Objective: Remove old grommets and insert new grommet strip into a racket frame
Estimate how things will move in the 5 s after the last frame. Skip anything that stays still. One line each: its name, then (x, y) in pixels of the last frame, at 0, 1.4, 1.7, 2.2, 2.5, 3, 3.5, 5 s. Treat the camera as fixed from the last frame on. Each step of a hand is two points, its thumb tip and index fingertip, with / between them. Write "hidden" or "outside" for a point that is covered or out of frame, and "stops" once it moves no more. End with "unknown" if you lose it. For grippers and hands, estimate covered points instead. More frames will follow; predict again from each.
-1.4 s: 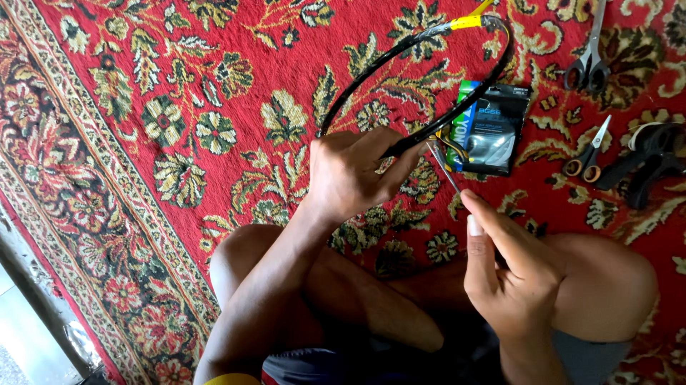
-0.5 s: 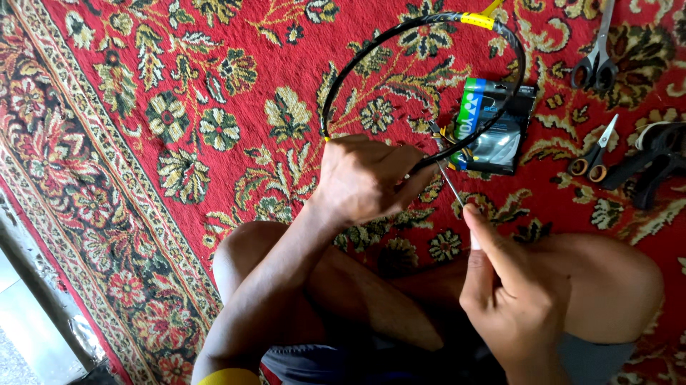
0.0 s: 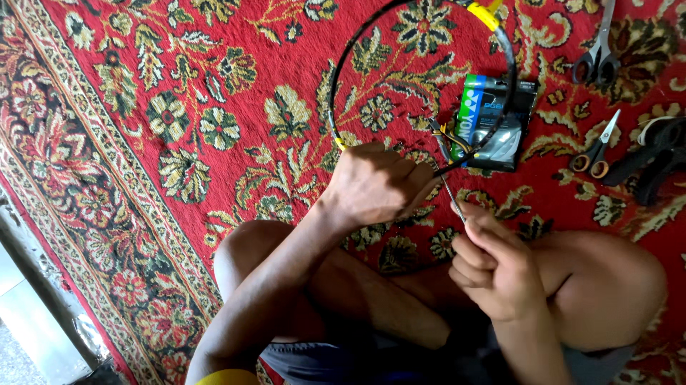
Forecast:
black and yellow badminton racket: (483, 15) (462, 27) (458, 29) (470, 29) (475, 27) (489, 28) (501, 4) (455, 34)
thin metal awl: (457, 207) (437, 204) (439, 200) (447, 210) (443, 212) (447, 217) (464, 195) (473, 166)
left hand: (438, 177)/(412, 180) (403, 185)/(393, 202) (400, 193)/(392, 201) (422, 195)/(402, 205) (429, 188)/(395, 197) (421, 186)/(396, 188) (420, 157)/(396, 165) (405, 215)/(394, 196)
right hand: (471, 230)/(455, 205) (436, 211)/(433, 210) (443, 210)/(438, 212) (434, 219)/(448, 217) (451, 213)/(449, 225) (436, 214)/(431, 209) (465, 215)/(453, 218) (476, 158)/(482, 160)

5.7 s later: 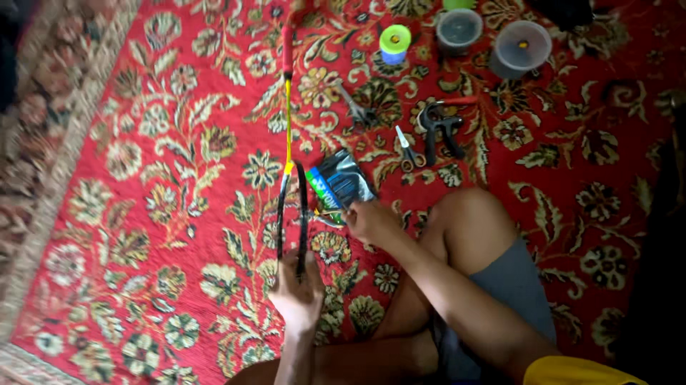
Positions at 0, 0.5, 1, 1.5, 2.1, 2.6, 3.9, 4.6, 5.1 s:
black and yellow badminton racket: (289, 167) (273, 206) (297, 252) (337, 334) (337, 334) (337, 334) (486, 115) (457, 113) (449, 105)
thin metal awl: (330, 213) (299, 243) hidden hidden hidden hidden hidden (432, 204) (432, 204)
small clear plastic tub: (459, 32) (459, 32) (459, 32) (459, 32) (493, 228) (401, 233) (535, 184) (515, 205) (515, 205)
large clear tub of black grommets: (518, 55) (518, 55) (518, 55) (518, 55) (662, 212) (577, 189) (576, 138) (539, 151) (506, 162)
clear round lid with yellow sticker: (523, 45) (523, 45) (523, 45) (523, 45) (675, 212) (582, 184) (578, 135) (548, 147) (514, 151)
left hand: (307, 256)/(305, 254) (293, 290)/(294, 297) (334, 325)/(322, 328) (416, 221)/(410, 222) (468, 231)/(463, 246) (384, 218)/(377, 206) (461, 214)/(459, 204) (457, 202)/(442, 216) (454, 179)/(440, 198)
right hand: (342, 214)/(356, 220) (303, 261)/(311, 257) (379, 291)/(372, 283) (508, 191)/(490, 213) (644, 249)/(618, 260) (611, 241)/(604, 258) (553, 185)/(570, 177) (571, 139)/(570, 126) (510, 104)/(524, 117)

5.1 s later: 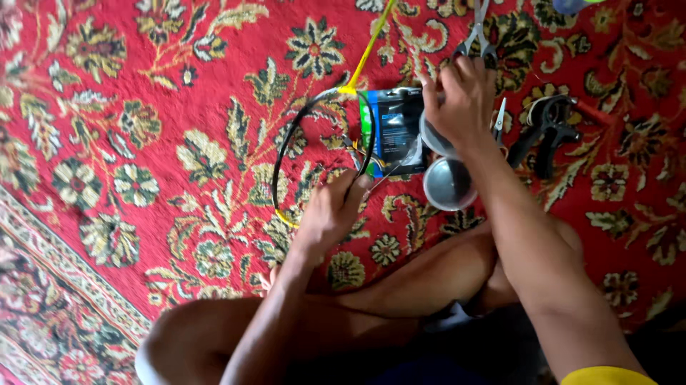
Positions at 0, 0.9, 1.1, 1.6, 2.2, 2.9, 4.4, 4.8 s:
black and yellow badminton racket: (348, 89) (334, 80) (327, 58) (302, 80) (279, 122) (258, 143) (307, 151) (316, 151)
large clear tub of black grommets: (437, 133) (441, 111) stops
clear round lid with yellow sticker: (435, 128) (468, 129) (486, 133) hidden hidden (452, 199) stops
left hand: (364, 181)/(355, 203) (349, 168)/(357, 169) (338, 178)/(349, 172) (326, 178)/(337, 197) (295, 187)/(318, 176) (280, 206)/(276, 162) (324, 204)/(305, 155) (333, 204)/(315, 155)
right hand: (424, 74)/(443, 86) (477, 82)/(475, 95) (494, 75)/(496, 84) (418, 118)/(427, 110) (422, 119)/(422, 117) (423, 107)/(431, 131) (351, 144)/(356, 145) (338, 149)/(343, 148)

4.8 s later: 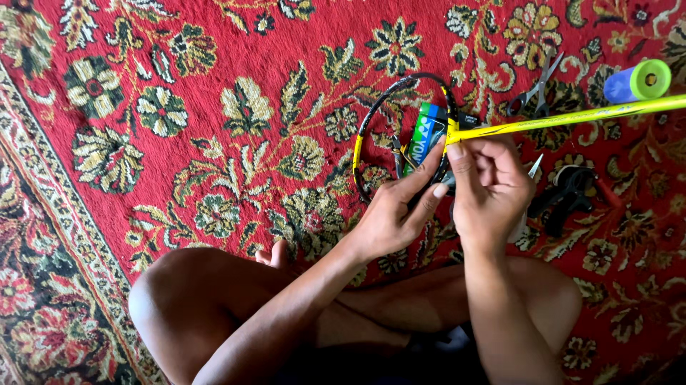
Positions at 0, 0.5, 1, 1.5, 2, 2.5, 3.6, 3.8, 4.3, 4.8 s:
black and yellow badminton racket: (453, 136) (456, 140) (455, 145) (451, 145) (453, 145) (451, 144) (456, 150) (451, 147) (441, 156) (435, 161)
left hand: (439, 193)/(443, 140) (444, 194)/(449, 139) (442, 199)/(449, 142) (435, 197)/(440, 145) (441, 200)/(450, 141) (434, 195)/(438, 145) (437, 201)/(447, 154) (430, 193)/(442, 148) (422, 186)/(426, 154) (424, 185)/(422, 159)
right hand: (451, 143)/(458, 144) (454, 151)/(461, 151) (453, 157)/(463, 152) (453, 159)/(463, 154) (452, 156)/(465, 151) (473, 166)/(472, 166) (447, 164)/(461, 155) (446, 168)/(460, 151) (441, 175)/(454, 157) (431, 173)/(450, 166)

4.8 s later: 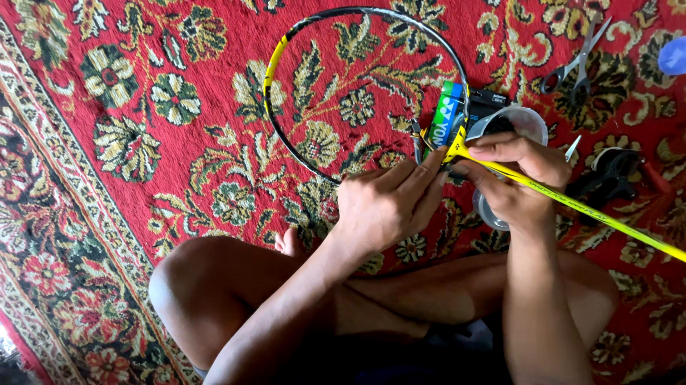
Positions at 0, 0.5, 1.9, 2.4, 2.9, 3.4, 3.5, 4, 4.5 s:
black and yellow badminton racket: (458, 149) (458, 152) (464, 148) (465, 153) (464, 154) (465, 158) (467, 159) (461, 167) (458, 168)
left hand: (445, 175)/(444, 147) (447, 175)/(444, 153) (445, 178)/(447, 152) (453, 193)/(447, 158) (451, 193)/(447, 157) (453, 192)/(447, 161) (451, 192)/(449, 161) (452, 189)/(445, 161) (454, 186)/(436, 179)
right hand: (453, 161)/(474, 154) (451, 168)/(472, 160) (466, 166)/(473, 136) (468, 167)/(470, 143) (474, 168)/(480, 149) (472, 170)/(490, 151) (475, 169)/(489, 158) (472, 174)/(479, 168) (464, 169)/(476, 170)

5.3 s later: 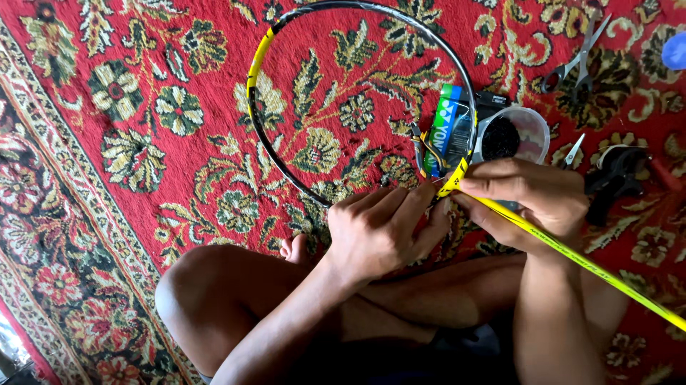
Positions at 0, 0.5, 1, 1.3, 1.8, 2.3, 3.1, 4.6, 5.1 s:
black and yellow badminton racket: (456, 181) (448, 179) (443, 154) (440, 138) (454, 131) (443, 101) (467, 117) (470, 127) (453, 115)
left hand: (446, 199)/(431, 191) (439, 196)/(424, 192) (438, 178)/(430, 191) (430, 175)/(438, 166) (442, 177)/(451, 158) (440, 153)/(444, 139) (457, 165)/(463, 167) (459, 174)/(462, 193) (445, 168)/(440, 197)
right hand: (458, 194)/(464, 187) (450, 182)/(459, 183) (535, 145)/(537, 121) (492, 156)/(498, 142) (480, 152)/(475, 151) (508, 132)/(516, 124) (474, 143)/(475, 158) (454, 148)/(464, 151) (486, 151)/(478, 156)

